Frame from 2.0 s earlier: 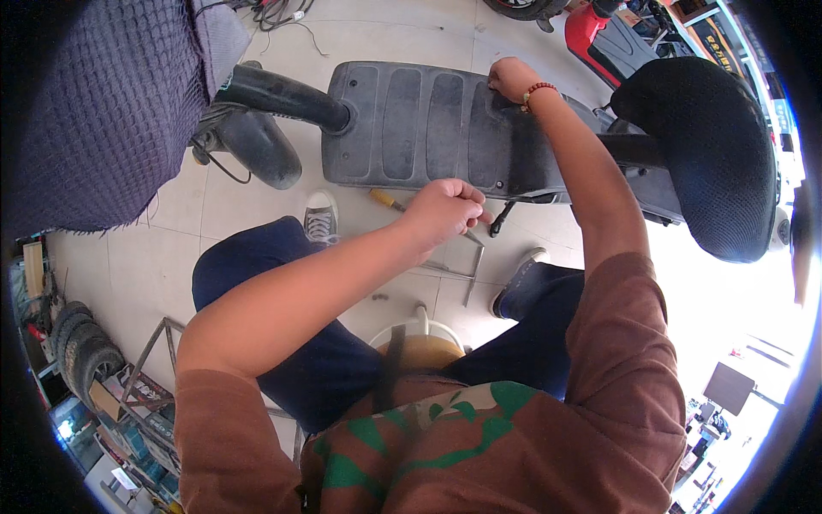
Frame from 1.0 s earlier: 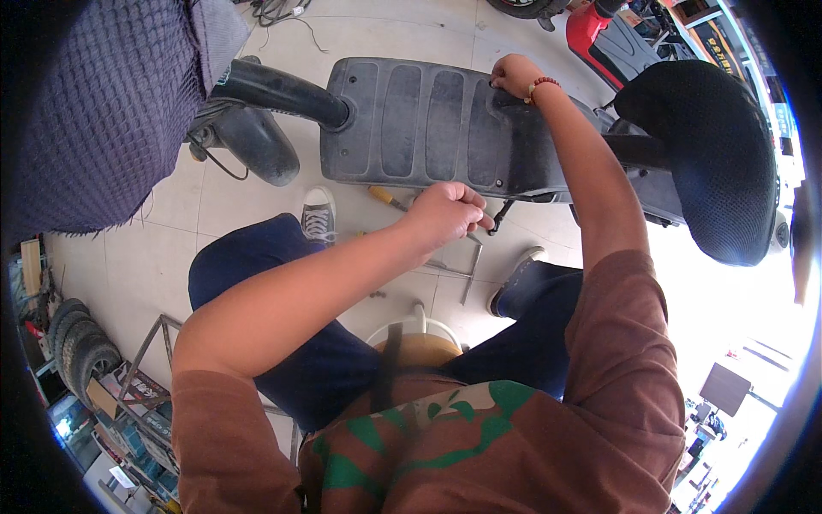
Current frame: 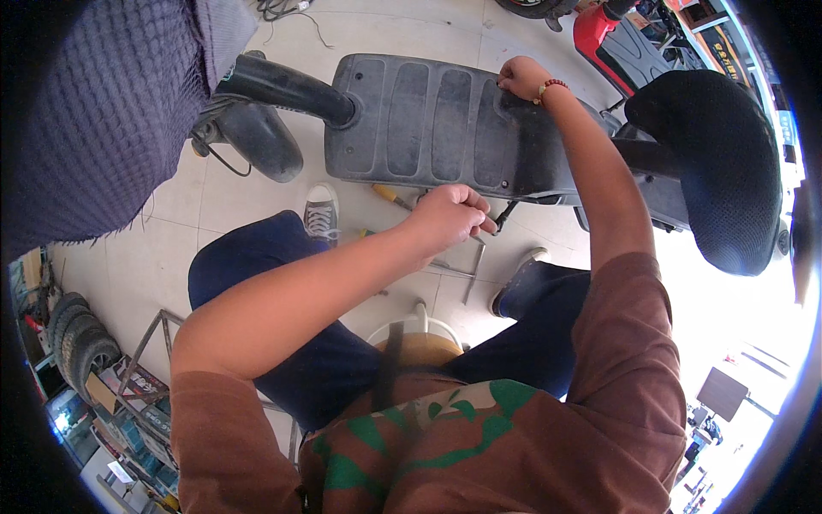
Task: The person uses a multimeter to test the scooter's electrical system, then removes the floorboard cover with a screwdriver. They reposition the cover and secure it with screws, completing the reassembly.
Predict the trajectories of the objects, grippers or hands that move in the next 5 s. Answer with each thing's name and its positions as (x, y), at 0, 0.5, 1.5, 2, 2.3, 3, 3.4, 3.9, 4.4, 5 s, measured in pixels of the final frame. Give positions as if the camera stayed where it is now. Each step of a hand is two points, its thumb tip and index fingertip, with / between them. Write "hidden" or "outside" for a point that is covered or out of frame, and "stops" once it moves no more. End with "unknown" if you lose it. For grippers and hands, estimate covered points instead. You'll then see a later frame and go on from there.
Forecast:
left hand: (483, 216)/(488, 213) (483, 219)/(487, 215) (480, 223)/(486, 219) (480, 225)/(486, 221) (480, 225)/(486, 221) (480, 227)/(487, 222) (481, 227)/(486, 223) (482, 229)/(488, 225) (473, 211)/(480, 208) (402, 112)/(418, 99)
right hand: (503, 83)/(502, 81) (502, 84)/(501, 80) (504, 82)/(504, 80) (506, 82)/(503, 78) (508, 81)/(498, 80) (503, 82)/(502, 79) (502, 82)/(502, 79) (503, 83)/(503, 79) (502, 77)/(508, 74) (492, 104)/(494, 97)

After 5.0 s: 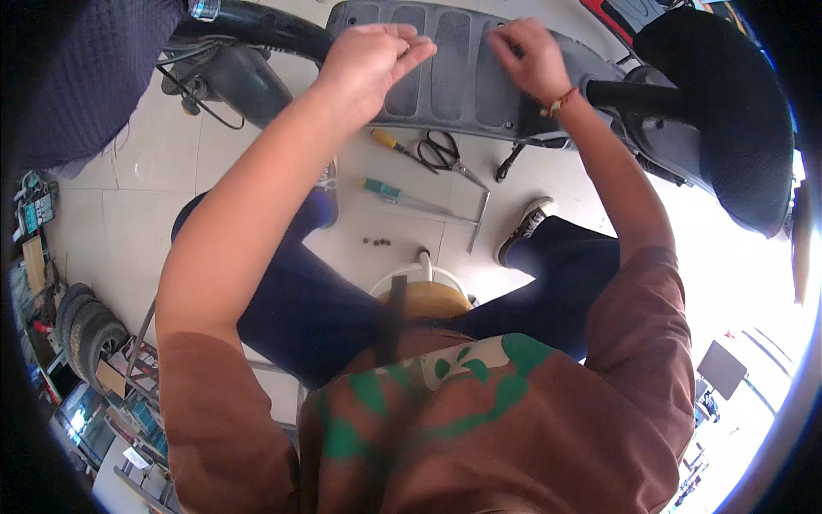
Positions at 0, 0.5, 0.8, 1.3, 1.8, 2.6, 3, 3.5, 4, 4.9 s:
yellow-handled screwdriver: (399, 148) (399, 148) (399, 148) (412, 166) (424, 184) (559, 132) (552, 126) stops
left hand: (398, 48)/(415, 35) (390, 47)/(406, 39) (388, 52)/(403, 41) (373, 65)/(392, 43) (384, 46)/(396, 39) (475, 178)/(480, 180) (485, 186)/(491, 191) stops
right hand: (494, 43)/(495, 37) (424, 212)/(425, 209) (396, 197)/(395, 189) (392, 161)/(397, 144) (424, 188)/(419, 179) (558, 141)/(561, 122) (550, 135)/(553, 115) (550, 140)/(552, 123) (551, 143)/(543, 123) (551, 138)/(557, 116)

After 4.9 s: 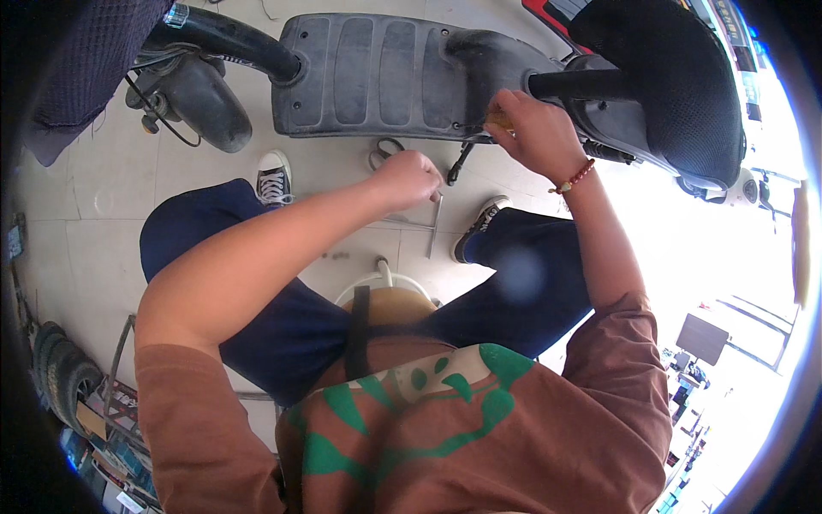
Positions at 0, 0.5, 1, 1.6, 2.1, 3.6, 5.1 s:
left hand: (435, 184)/(436, 187) (411, 165)/(422, 166) (418, 153)/(427, 156) (413, 147)/(424, 145) (422, 139)/(423, 145) (415, 153)/(424, 155) (408, 157)/(422, 160)
right hand: (496, 132)/(500, 110) (503, 137)/(498, 121) (501, 137)/(498, 128) (508, 133)/(500, 117) (519, 132)/(507, 125) (518, 131)/(515, 110) (508, 133)/(511, 124)

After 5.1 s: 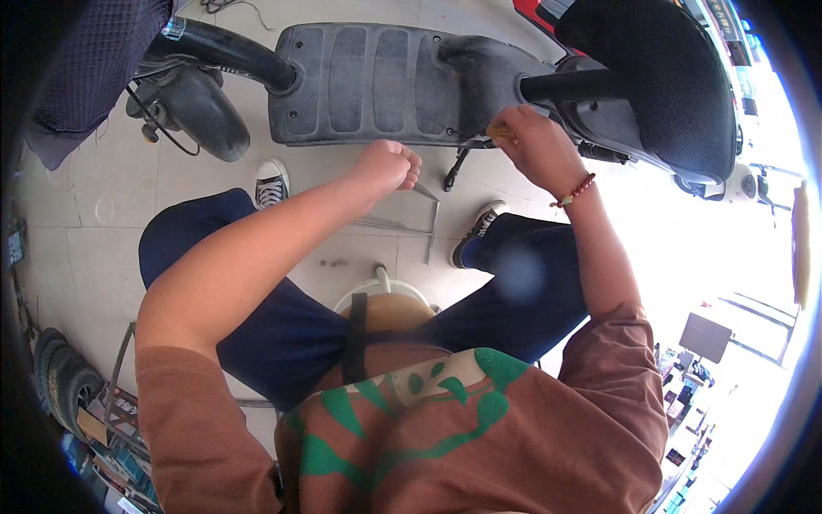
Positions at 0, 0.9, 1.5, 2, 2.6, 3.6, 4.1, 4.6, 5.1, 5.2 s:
left hand: (403, 163)/(417, 166) (413, 165)/(426, 164) (422, 171)/(432, 172) (423, 172)/(434, 173) stops
right hand: (500, 137)/(503, 127) (491, 142)/(502, 124) (504, 135)/(509, 127) (498, 139)/(499, 131) (495, 144)/(499, 132) (506, 144)/(500, 133) (511, 142)/(500, 130) (511, 147)/(500, 134) (504, 150)/(502, 137) (513, 150)/(509, 139)

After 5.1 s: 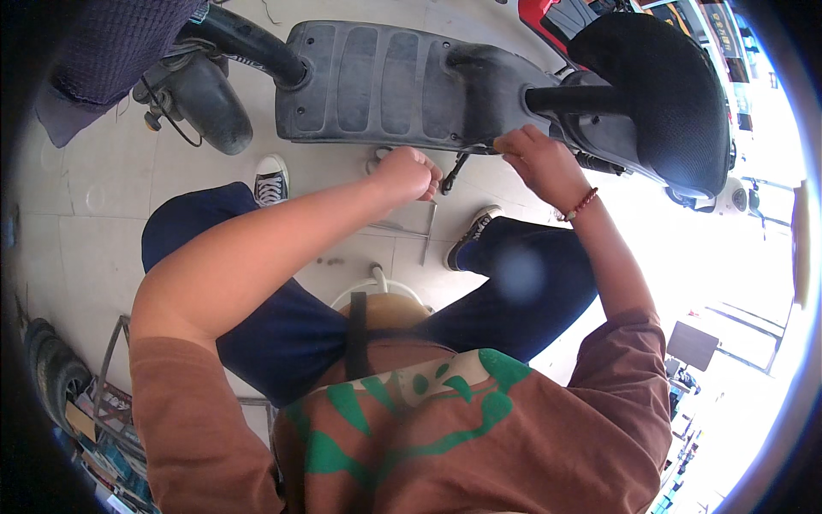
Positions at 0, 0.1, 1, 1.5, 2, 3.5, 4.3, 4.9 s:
yellow-handled screwdriver: (496, 146) (499, 146) (497, 142) (497, 139) (504, 142) (490, 139) (497, 47) (487, 40)
left hand: (425, 178)/(437, 179) (426, 180)/(437, 181) (425, 180)/(436, 182) (424, 180)/(434, 183) (424, 185)/(435, 188) (454, 204)/(465, 207) (444, 182)/(456, 186) (443, 202)/(455, 207)
right hand: (508, 157)/(506, 144) (516, 157)/(512, 146) (511, 150)/(507, 140) (512, 143)/(507, 135) (512, 149)/(510, 134) (494, 138)/(500, 138) (506, 52)/(510, 42) (492, 39)/(501, 32)

